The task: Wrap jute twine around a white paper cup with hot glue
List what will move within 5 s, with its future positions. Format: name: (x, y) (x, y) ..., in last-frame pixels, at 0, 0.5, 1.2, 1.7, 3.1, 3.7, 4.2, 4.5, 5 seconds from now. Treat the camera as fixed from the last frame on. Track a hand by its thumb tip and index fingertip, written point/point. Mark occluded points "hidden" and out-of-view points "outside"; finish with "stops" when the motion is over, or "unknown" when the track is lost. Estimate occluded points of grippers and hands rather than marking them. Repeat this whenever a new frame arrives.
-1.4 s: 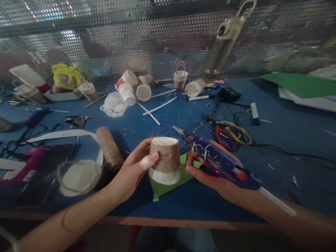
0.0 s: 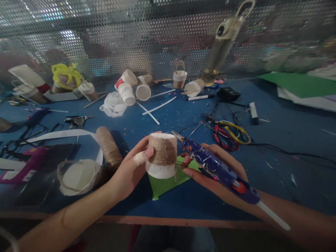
twine-wrapped white paper cup: (162, 155) (157, 154) (149, 150) (150, 148) (150, 148) (149, 148) (152, 148) (153, 148) (149, 148)
blue hot glue gun: (216, 167) (217, 176) (220, 186) (219, 195) (215, 190) (216, 187) (215, 191) (215, 192) (215, 186)
left hand: (151, 145)/(161, 136) (151, 148)/(162, 138) (144, 150)/(152, 133) (150, 158)/(147, 132) (145, 150)/(149, 132) (139, 143)/(148, 132) (143, 147)/(150, 134) (145, 148)/(151, 134) (139, 142)/(148, 132)
right hand: (187, 171)/(196, 161) (189, 172)/(203, 174) (198, 185)/(210, 183) (205, 183)/(217, 185) (199, 184)/(214, 181) (201, 182)/(216, 181) (201, 184)/(216, 183) (198, 183)/(213, 183) (200, 182)/(214, 181)

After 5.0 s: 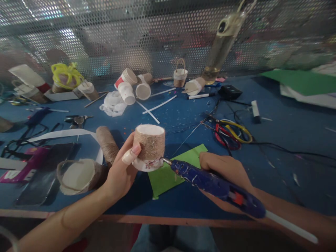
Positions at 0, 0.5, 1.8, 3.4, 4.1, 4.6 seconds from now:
twine-wrapped white paper cup: (149, 147) (157, 150) (162, 153) (164, 155) (166, 157) (168, 157)
blue hot glue gun: (215, 185) (222, 178) hidden (217, 157) (215, 155) hidden
left hand: (138, 141)/(147, 131) (147, 147)/(153, 136) (163, 155)/(158, 137) (161, 155)/(159, 140) (163, 159)/(163, 141) (169, 164)/(163, 141)
right hand: (200, 181)/(214, 180) (193, 173)/(207, 174) unknown

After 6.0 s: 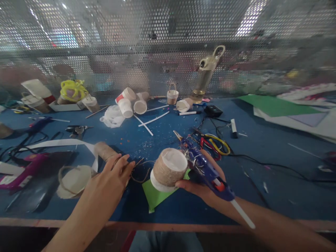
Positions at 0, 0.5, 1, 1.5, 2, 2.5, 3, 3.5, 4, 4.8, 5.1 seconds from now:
twine-wrapped white paper cup: (169, 170) (171, 171) (170, 172) (159, 169) (149, 161) (149, 161) (156, 167) (155, 170) (153, 166) (150, 164) (147, 159)
blue hot glue gun: (207, 171) (211, 174) (207, 174) (203, 171) (193, 164) (191, 164) (191, 170) (194, 168) (196, 166) (213, 163) (203, 173)
spool of jute twine: (108, 153) (132, 142) (164, 137) stops
left hand: (123, 175)/(132, 163) (137, 172)/(146, 162) (153, 182)/(156, 158) (161, 186)/(162, 153) (141, 163)/(155, 148) (147, 161)/(149, 141) (154, 168)/(158, 152) (151, 163)/(152, 153) (143, 160)/(150, 151) (142, 159)/(150, 145) (138, 150)/(146, 139)
right hand: (175, 182)/(185, 163) (176, 187)/(189, 164) (174, 188)/(184, 162) (177, 184)/(185, 157) (173, 172)/(173, 154) (170, 175)/(173, 156) (169, 184)/(172, 154) (172, 181)/(172, 158) (172, 175)/(173, 163) (180, 166)/(187, 166) (178, 188)/(183, 171)

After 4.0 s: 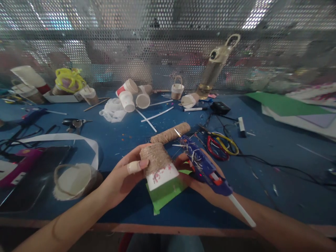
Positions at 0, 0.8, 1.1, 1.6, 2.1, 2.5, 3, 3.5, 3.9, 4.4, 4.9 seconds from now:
twine-wrapped white paper cup: (159, 166) (155, 164) (152, 158) (151, 156) (149, 157) (148, 156) stops
blue hot glue gun: (206, 167) (228, 166) (216, 176) (210, 178) (208, 193) (210, 187) (207, 193) (205, 189) (205, 190) (204, 193) (204, 190)
left hand: (148, 160)/(155, 149) (148, 158)/(154, 143) (143, 148)/(151, 136) (139, 146)/(149, 136) (143, 153)/(145, 135) (142, 155)/(142, 133) (147, 160)/(143, 133) (144, 158)/(142, 132) (145, 157)/(143, 132) (145, 157)/(147, 138) (141, 152)/(147, 138)
right hand: (178, 176)/(181, 163) (189, 167)/(197, 167) (186, 190)/(193, 174) (190, 179)/(196, 182) (192, 193)/(202, 191) (193, 185)/(204, 186) (192, 189)/(204, 189) (192, 185)/(205, 186) (191, 185)/(204, 186) (190, 189)/(203, 188) (191, 182)/(204, 186)

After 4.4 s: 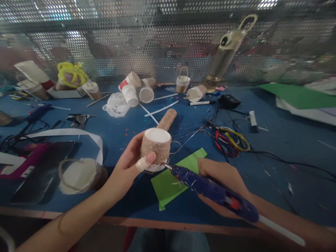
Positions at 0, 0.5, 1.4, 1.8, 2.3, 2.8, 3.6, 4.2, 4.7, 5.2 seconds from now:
twine-wrapped white paper cup: (156, 149) (153, 149) (152, 149) (153, 149) (154, 148) (163, 156) (160, 152) (158, 151) (162, 155) (166, 158)
blue hot glue gun: (212, 190) (212, 187) (211, 186) (210, 185) (223, 178) (212, 165) (217, 156) (230, 156) (219, 152) (215, 151)
left hand: (150, 152)/(151, 132) (145, 147)/(151, 133) (145, 145)/(152, 134) (144, 144)/(151, 132) (144, 142)/(153, 137) (155, 149)/(161, 140) (155, 150)/(155, 136) (157, 152)/(152, 135) (157, 151)/(158, 139) (158, 153)/(161, 140)
right hand: (197, 186)/(211, 185) (198, 179)/(213, 183) (198, 180)/(211, 183) (197, 180)/(211, 184) (199, 173)/(209, 177) (183, 168)/(189, 162) (187, 160)/(194, 162) (193, 161)/(200, 161) (189, 157)/(194, 160) (188, 159)/(191, 162)

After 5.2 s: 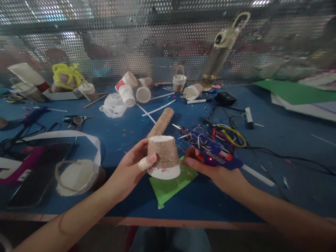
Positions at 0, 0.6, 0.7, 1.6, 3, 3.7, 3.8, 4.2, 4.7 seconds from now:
twine-wrapped white paper cup: (163, 157) (165, 158) (164, 157) (147, 148) stops
blue hot glue gun: (211, 148) (216, 158) (215, 159) (215, 178) (211, 184) (208, 187) (208, 185) (210, 180) (210, 184)
left hand: (155, 152)/(159, 139) (155, 147)/(165, 141) (153, 146)/(167, 142) (140, 149)/(145, 130) (141, 148)/(144, 129) (144, 146)/(148, 131) (142, 145)/(146, 131) stops
right hand: (185, 157)/(188, 160) (184, 162)/(190, 161) (184, 164)/(189, 162) (195, 180)/(202, 180) (196, 180)/(208, 180) (194, 183)/(207, 181) (194, 182)/(207, 180) (194, 177)/(208, 179) (194, 179)/(208, 181)

